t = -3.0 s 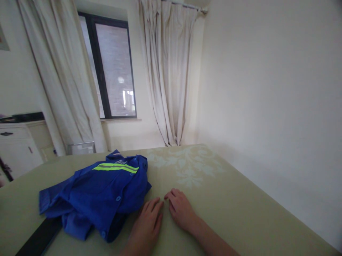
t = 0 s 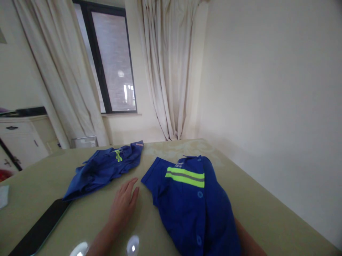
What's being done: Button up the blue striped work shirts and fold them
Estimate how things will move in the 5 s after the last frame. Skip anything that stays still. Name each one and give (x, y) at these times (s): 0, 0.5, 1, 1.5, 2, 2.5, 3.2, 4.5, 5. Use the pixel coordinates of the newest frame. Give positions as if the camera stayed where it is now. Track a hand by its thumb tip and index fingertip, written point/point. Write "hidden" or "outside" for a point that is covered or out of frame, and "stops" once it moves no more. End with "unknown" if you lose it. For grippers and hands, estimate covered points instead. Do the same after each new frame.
blue work shirt with reflective stripes: hidden (180, 214) (178, 228) (191, 217) (179, 195) (165, 194) (176, 208) (164, 206) (172, 219)
left hand: (136, 189)/(137, 179) (148, 194)/(147, 193) (152, 201)/(152, 199) (114, 156)/(109, 149) (158, 208)/(154, 187) (125, 190)/(127, 173) (160, 221)/(157, 196) (149, 214)/(148, 196) (147, 214)/(152, 197)

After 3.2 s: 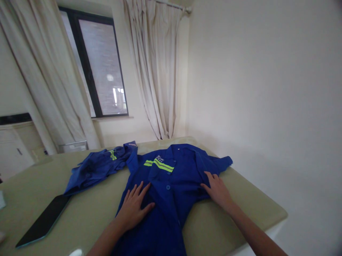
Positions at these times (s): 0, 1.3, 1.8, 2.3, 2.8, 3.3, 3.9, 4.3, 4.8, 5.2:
blue work shirt with reflective stripes: (166, 191) (156, 189) (158, 188) (168, 189) (162, 181) (155, 181) (165, 192) (166, 185) (158, 194) (162, 185)
left hand: (152, 202)/(150, 185) (144, 199)/(142, 186) (141, 198)/(145, 185) (163, 178)/(163, 170) (156, 166)/(157, 165) (156, 199)/(164, 197) (164, 209)/(166, 214) (194, 216)/(191, 192) unknown
right hand: (204, 183)/(204, 173) (186, 147)/(190, 141) (209, 170)/(199, 164) (190, 177)/(187, 173) (185, 175)/(185, 171) (194, 217)/(191, 200) (234, 180)/(225, 172) (218, 173)/(207, 162) (183, 191)/(183, 179) (179, 176)/(179, 166)

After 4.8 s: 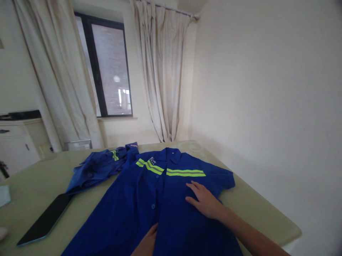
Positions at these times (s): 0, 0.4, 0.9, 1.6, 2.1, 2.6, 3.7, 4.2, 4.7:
blue work shirt with reflective stripes: (160, 199) (164, 190) (169, 178) (164, 180) (167, 181) (167, 176) (164, 174) stops
right hand: (186, 198)/(186, 185) (182, 181)/(182, 171) (184, 165)/(182, 162) (163, 157)/(166, 156) (169, 149)/(169, 146) (165, 191)/(169, 187) (176, 180)/(179, 185) (170, 178)/(173, 183) (167, 183)/(167, 185)

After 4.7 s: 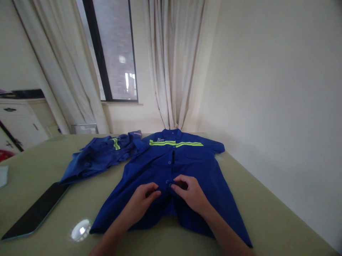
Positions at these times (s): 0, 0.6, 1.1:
left hand: (161, 192)/(158, 198) (162, 195)/(164, 196) (163, 195)/(164, 190)
right hand: (173, 184)/(173, 186) (168, 192)/(165, 192) (170, 194)/(165, 194)

